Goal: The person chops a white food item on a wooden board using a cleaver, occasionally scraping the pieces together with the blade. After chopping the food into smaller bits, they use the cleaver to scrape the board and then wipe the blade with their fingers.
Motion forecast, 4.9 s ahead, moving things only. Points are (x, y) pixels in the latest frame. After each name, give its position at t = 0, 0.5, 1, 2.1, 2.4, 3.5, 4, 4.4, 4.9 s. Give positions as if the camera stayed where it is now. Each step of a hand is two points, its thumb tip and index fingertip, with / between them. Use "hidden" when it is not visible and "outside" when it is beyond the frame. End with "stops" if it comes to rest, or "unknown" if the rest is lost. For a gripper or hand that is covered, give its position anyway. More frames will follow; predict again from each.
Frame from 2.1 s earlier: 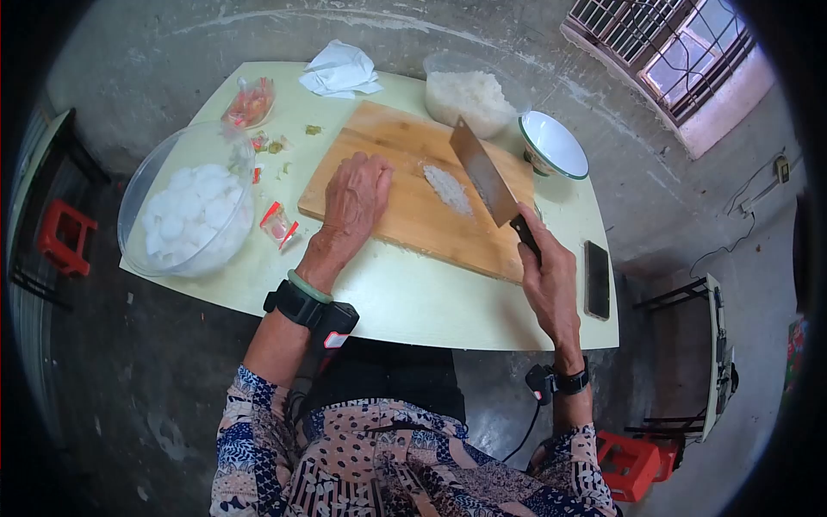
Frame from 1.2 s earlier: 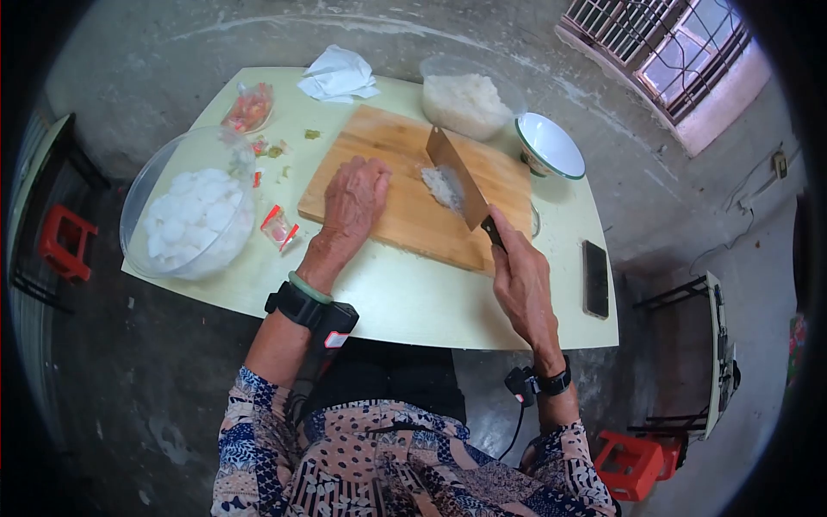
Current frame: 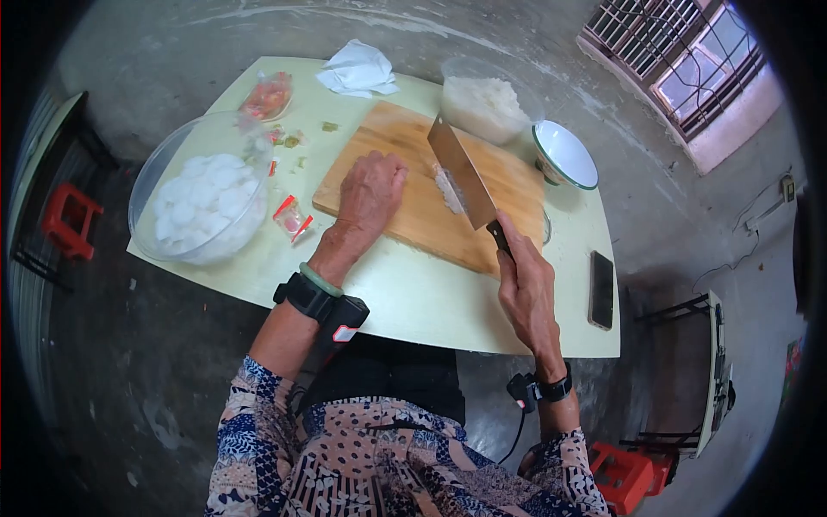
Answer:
cleaver with black handle: (469, 185) (463, 186) (459, 191) (473, 181) (477, 179) (472, 187) (469, 189) (478, 178) (482, 173)
left hand: (399, 169)/(394, 167) (393, 149)/(392, 142) (386, 141)/(388, 131) (386, 145)/(391, 136) (387, 145)/(391, 137) (383, 145)/(388, 137) (366, 137)/(370, 120) (371, 139)/(376, 124) (383, 142)/(385, 132)
right hand: (499, 255)/(499, 209) (498, 257)/(497, 212) (499, 260)/(495, 215) (507, 254)/(504, 211) (510, 253)/(509, 210) (519, 246)/(508, 206) (513, 250)/(505, 208) (517, 246)/(514, 205) (519, 243)/(520, 203)

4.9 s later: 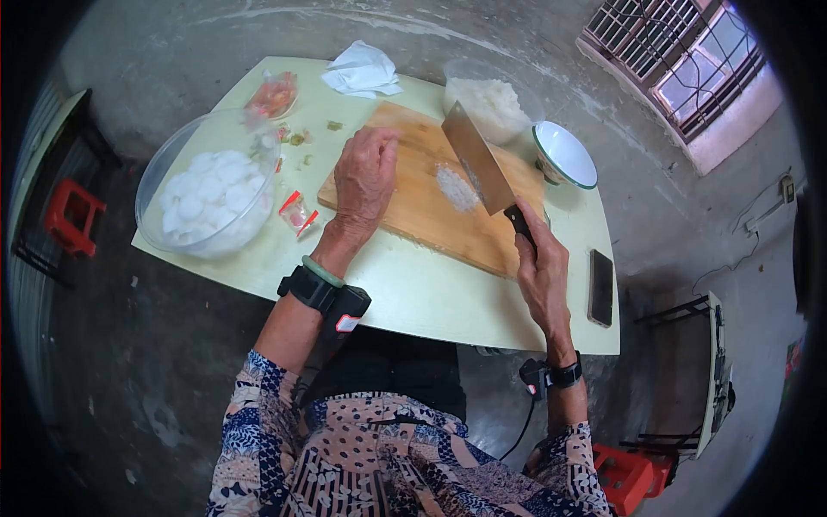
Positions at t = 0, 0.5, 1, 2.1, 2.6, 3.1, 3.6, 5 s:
cleaver with black handle: (485, 169) (475, 180) (482, 178) (472, 181) (417, 221) (431, 200) (467, 178) (494, 187)
left hand: (388, 138)/(390, 129) (394, 142)/(391, 139) (398, 148)/(392, 146) (365, 132)/(380, 112) (339, 123)/(346, 101) (333, 121)/(342, 99) (338, 121)/(345, 100) (378, 144)/(387, 133)
right hand: (520, 238)/(521, 198) (514, 245)/(512, 205) (520, 241)/(519, 201) (510, 250)/(507, 208) (475, 281)/(464, 241) (485, 263)/(477, 224) (496, 230)/(493, 197) (543, 239)/(537, 206)

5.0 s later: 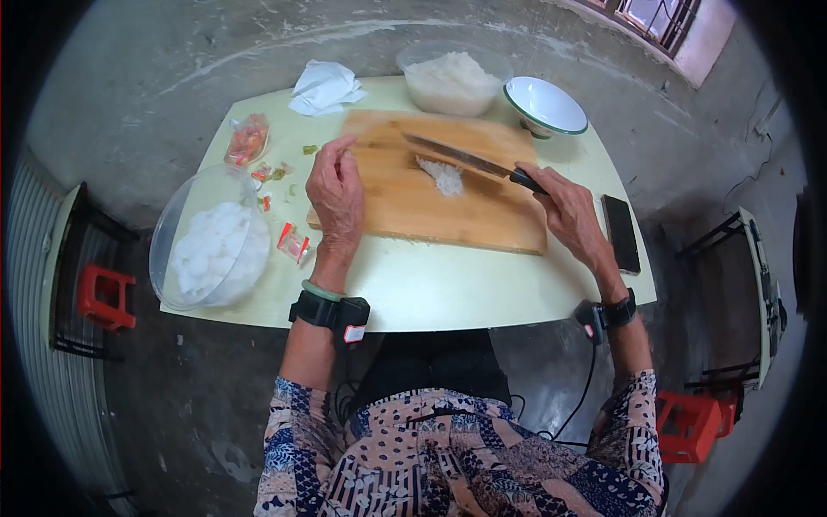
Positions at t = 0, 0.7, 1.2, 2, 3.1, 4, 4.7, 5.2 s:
cleaver with black handle: (470, 160) (471, 142) (480, 168) (480, 145) (479, 166) (448, 146) (436, 143) (432, 142)
left hand: (343, 156)/(349, 142) (352, 156)/(358, 144) (361, 161)/(364, 149) (367, 166)/(369, 159) (459, 218)/(457, 187) (441, 196)/(432, 167) (437, 191)/(423, 167) (427, 190)/(414, 167)
right hand: (537, 198)/(519, 167) (521, 189)/(509, 152) (536, 226)/(528, 185) (526, 196)/(512, 154) (516, 212)/(507, 175) (487, 183)/(469, 149) (484, 186)/(462, 141) (483, 193)/(461, 146)

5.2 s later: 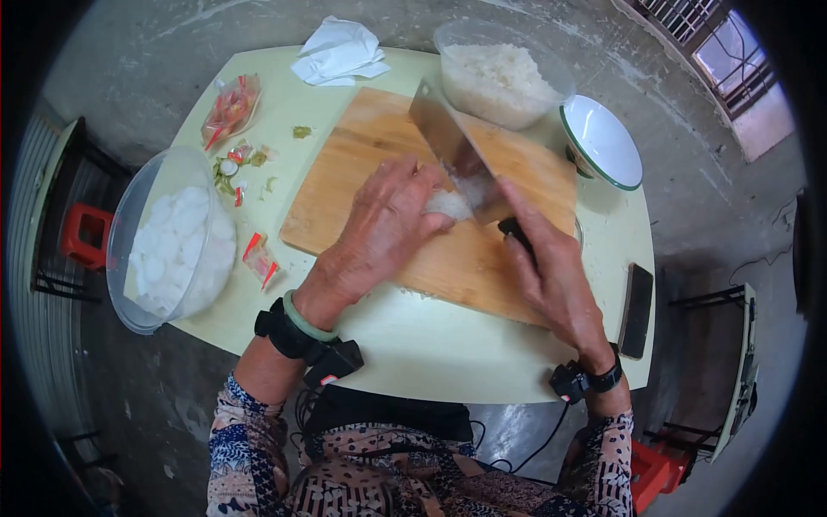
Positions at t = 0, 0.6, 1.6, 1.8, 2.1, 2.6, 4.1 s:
cleaver with black handle: (465, 164) (457, 164) (445, 185) (442, 186) (440, 190) (439, 192) (443, 207)
small pile of chopped white food: (447, 206) (443, 212) (437, 226) stops
left hand: (446, 222)/(435, 187) (430, 221)/(419, 198) (423, 223)/(410, 210) (424, 221)/(409, 207) (417, 226)/(400, 217) (404, 207)/(392, 207) (403, 129)/(389, 132)
right hand: (515, 245)/(504, 180) (510, 244)/(497, 175) (503, 260)/(490, 190) (500, 260)/(487, 190) (500, 264)/(486, 196) (498, 266)/(486, 199) (490, 277)/(473, 210)

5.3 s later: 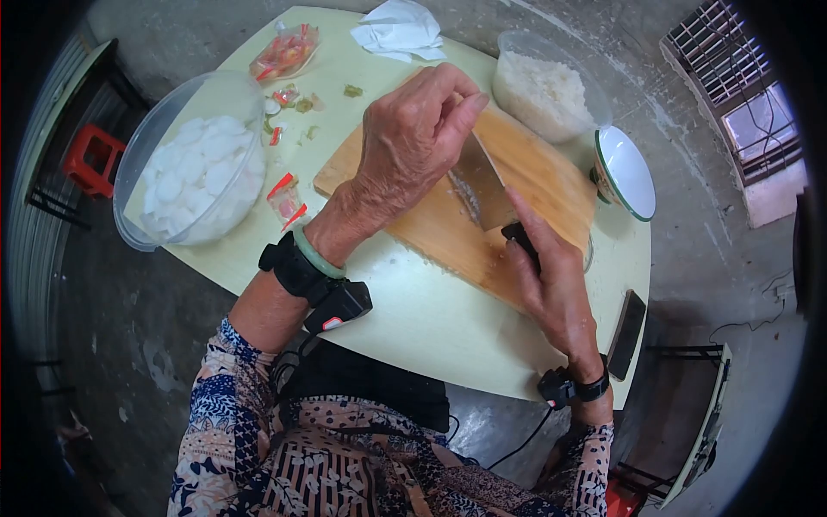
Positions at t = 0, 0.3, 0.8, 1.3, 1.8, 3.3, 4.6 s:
cleaver with black handle: (482, 180) (482, 181) (487, 178) (496, 174) (495, 175) (512, 158) (504, 163)
left hand: (476, 98)/(461, 98) (477, 98)/(462, 97) (478, 101)/(461, 100) (482, 107)/(464, 104) (483, 111)/(469, 106) (502, 147)/(485, 144) (463, 205)/(462, 181)
right hand: (514, 252)/(512, 188) (513, 253)/(513, 186) (519, 252)/(516, 187) (526, 246)/(525, 182) (526, 244)/(525, 182) (541, 233)/(545, 174) (542, 236)/(543, 177)

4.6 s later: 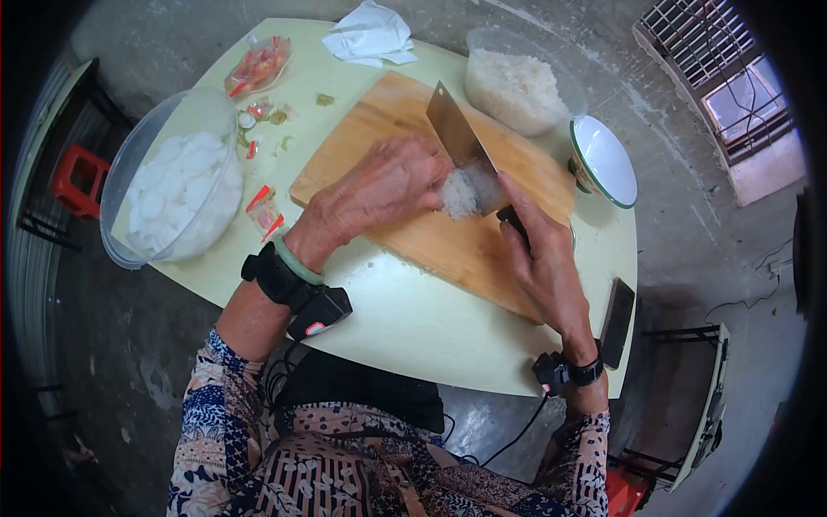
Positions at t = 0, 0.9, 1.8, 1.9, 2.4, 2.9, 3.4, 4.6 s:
cleaver with black handle: (470, 159) (468, 152) (460, 176) (458, 177) (451, 185) (462, 177) (479, 146) (482, 150)
left hand: (433, 204)/(431, 180) (439, 188)/(430, 175) (463, 132)/(444, 131) (463, 131)/(441, 130) (459, 124)/(437, 129) (460, 126)/(438, 131) (447, 192)/(437, 173) (440, 201)/(435, 186)
right hand: (515, 229)/(511, 169) (508, 232)/(503, 170) (494, 241)/(489, 177) (496, 242)/(490, 178) (492, 246)/(486, 181) (502, 238)/(496, 175) (520, 222)/(520, 164) (520, 220)/(517, 166)

